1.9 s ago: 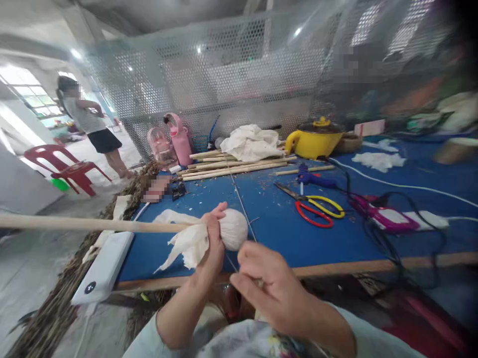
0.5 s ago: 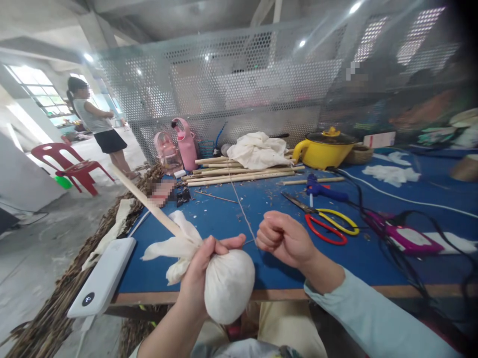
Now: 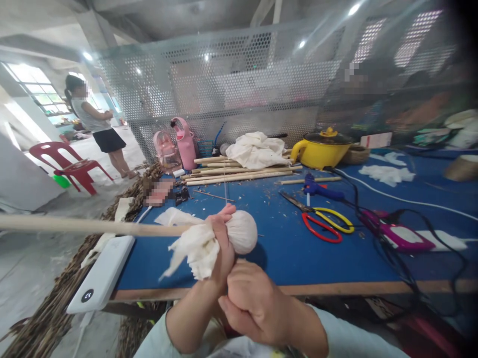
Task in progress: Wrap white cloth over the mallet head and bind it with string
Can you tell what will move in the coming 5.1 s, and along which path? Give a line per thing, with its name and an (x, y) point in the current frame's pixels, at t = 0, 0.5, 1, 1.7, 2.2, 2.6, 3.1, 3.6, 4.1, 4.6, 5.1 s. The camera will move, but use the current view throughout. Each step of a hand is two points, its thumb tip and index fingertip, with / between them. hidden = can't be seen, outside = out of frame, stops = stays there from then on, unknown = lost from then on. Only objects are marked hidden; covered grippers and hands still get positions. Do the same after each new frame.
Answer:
wooden mallet with white cloth-wrapped head: (196, 239) (201, 248) (187, 237) (186, 233) (197, 247) (196, 234) (183, 235) (184, 233) (219, 225) (230, 243) (193, 213)
thin pale string: (226, 194) (252, 265) (260, 255) (267, 243) (254, 245) (241, 198) (234, 189) (228, 273) (245, 220) (266, 257) (250, 203)
left hand: (215, 213)/(230, 218) (234, 236)/(244, 251) (212, 218)/(220, 226) (200, 210)/(220, 219) (229, 240)/(238, 260) (217, 219)/(238, 243) (196, 218)/(223, 214) (200, 225)/(224, 216) (238, 225)/(258, 228) (237, 241)/(271, 248) (199, 200)/(226, 213)
right hand: (223, 305)/(247, 320) (282, 225)/(303, 248) (274, 264)/(316, 275) (236, 261)/(256, 283) (260, 243)/(298, 261) (254, 227)/(250, 237) (231, 249)/(239, 268) (225, 287)/(249, 310) (300, 249)/(302, 284) (302, 228)/(318, 261) (271, 221)/(273, 241)

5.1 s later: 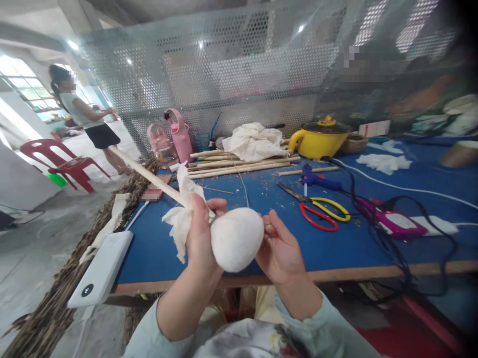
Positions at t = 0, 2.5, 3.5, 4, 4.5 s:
wooden mallet with white cloth-wrapped head: (188, 207) (250, 205) (239, 207) (216, 228) (224, 244)
thin pale string: (246, 195) (232, 198) (259, 193) (248, 189) (250, 189)
left hand: (194, 194)/(222, 206) (232, 208)/(232, 199) (255, 231)/(243, 197) unknown
right hand: (268, 212)/(269, 232) (240, 233)/(244, 235) (236, 234)/(233, 225) (232, 224)/(235, 224) (236, 225)/(240, 228)

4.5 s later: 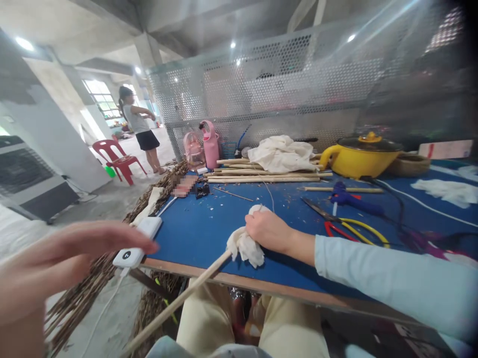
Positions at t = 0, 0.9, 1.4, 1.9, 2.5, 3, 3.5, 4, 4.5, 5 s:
wooden mallet with white cloth-wrapped head: (238, 245) (238, 244) (242, 242) (244, 245) (248, 243) (250, 245) (243, 249) (244, 242) (249, 243) (250, 240)
thin pale string: (270, 197) (243, 203) (237, 204) (242, 204) (263, 208) (266, 208) (258, 203) (257, 214) (260, 210) (263, 208)
right hand: (252, 228)/(255, 233) (248, 229)/(251, 233) (248, 228)/(253, 233) (251, 227)/(257, 233) (265, 224)/(281, 226) (271, 208)/(286, 215) (259, 204)/(274, 212) (257, 215)/(270, 218) (259, 206)/(270, 209) (257, 209)/(274, 214)

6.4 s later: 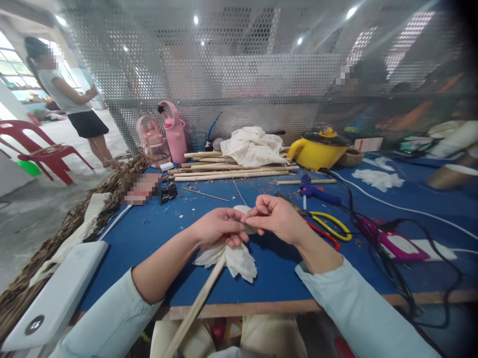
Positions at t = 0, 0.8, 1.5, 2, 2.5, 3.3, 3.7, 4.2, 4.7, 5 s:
thin pale string: (245, 223) (235, 220) (237, 228) (237, 230) (244, 213) (231, 193) (233, 214) (238, 216) (236, 215) (238, 224)
left hand: (248, 227)/(249, 226) (214, 195)/(212, 200) (228, 187)/(221, 195) (225, 190)/(219, 197) (252, 185)/(251, 186) (232, 207)/(234, 216) (225, 210)/(221, 219) (235, 224)/(236, 235) (245, 241)/(222, 243) (240, 236)/(226, 249)
right hand: (246, 220)/(266, 214) (261, 224)/(284, 240) (261, 231)/(277, 254) (255, 235)/(276, 253) (235, 211)/(246, 226) (230, 204)/(239, 216) (235, 221)/(242, 236) (246, 212)/(247, 227) (240, 208)/(233, 206) (251, 237)/(224, 218)

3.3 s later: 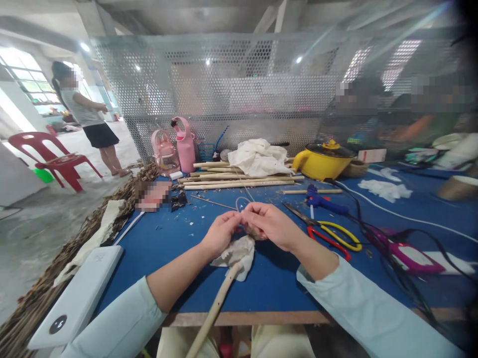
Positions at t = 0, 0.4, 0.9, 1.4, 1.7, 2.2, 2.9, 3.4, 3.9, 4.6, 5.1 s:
thin pale string: (242, 202) (243, 222) (249, 224) (247, 224) (248, 232) (245, 230) (245, 229) (243, 228) (245, 228) (251, 236) (247, 239)
left hand: (242, 215)/(244, 224) (235, 219)/(231, 227) (245, 232)/(247, 243) (256, 249)/(233, 250) (251, 244)/(238, 257) (241, 228)/(246, 241) (250, 250)/(248, 257) (243, 224)/(239, 215) (248, 230)/(246, 229) (211, 194)/(203, 210) (204, 192)/(200, 203)
right hand: (242, 212)/(250, 224) (247, 229)/(253, 244) (258, 219)/(259, 235) (251, 216)/(244, 214) (262, 245)/(236, 226) (256, 236)/(235, 217) (247, 234)/(236, 220) (252, 227)/(240, 211) (253, 227)/(244, 209) (308, 209)/(305, 227) (293, 227)/(295, 244)

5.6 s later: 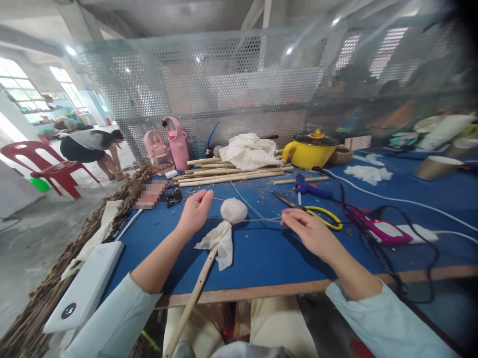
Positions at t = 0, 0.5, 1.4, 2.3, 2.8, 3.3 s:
wooden mallet with white cloth-wrapped head: (220, 238) (230, 245) (234, 243) (215, 206) (229, 214) (253, 196)
thin pale string: (252, 221) (270, 223) (271, 222) (233, 192) (250, 199) (267, 212)
left hand: (211, 192)/(208, 207) (271, 332)/(257, 320) (240, 238)/(240, 241) (223, 195)/(222, 197) (234, 200)/(242, 210) (215, 266)/(215, 241)
right hand: (282, 216)/(283, 224) (288, 225)/(294, 219) (285, 220)/(287, 223) (238, 195)/(240, 204) (257, 184)/(245, 171) (271, 166)/(268, 169)

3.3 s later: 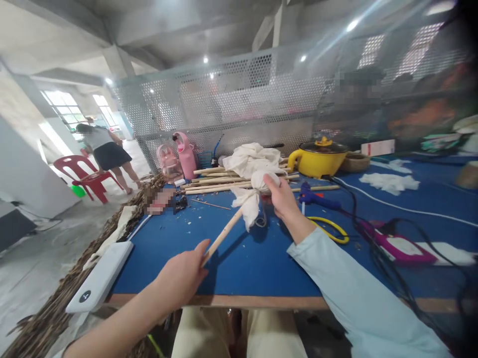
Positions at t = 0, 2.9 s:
wooden mallet with white cloth-wrapped head: (247, 203) (220, 227)
thin pale string: (261, 219) (250, 218)
left hand: (208, 267)/(210, 244) (230, 218)/(227, 222)
right hand: (265, 173)/(266, 176) (218, 256)/(231, 259)

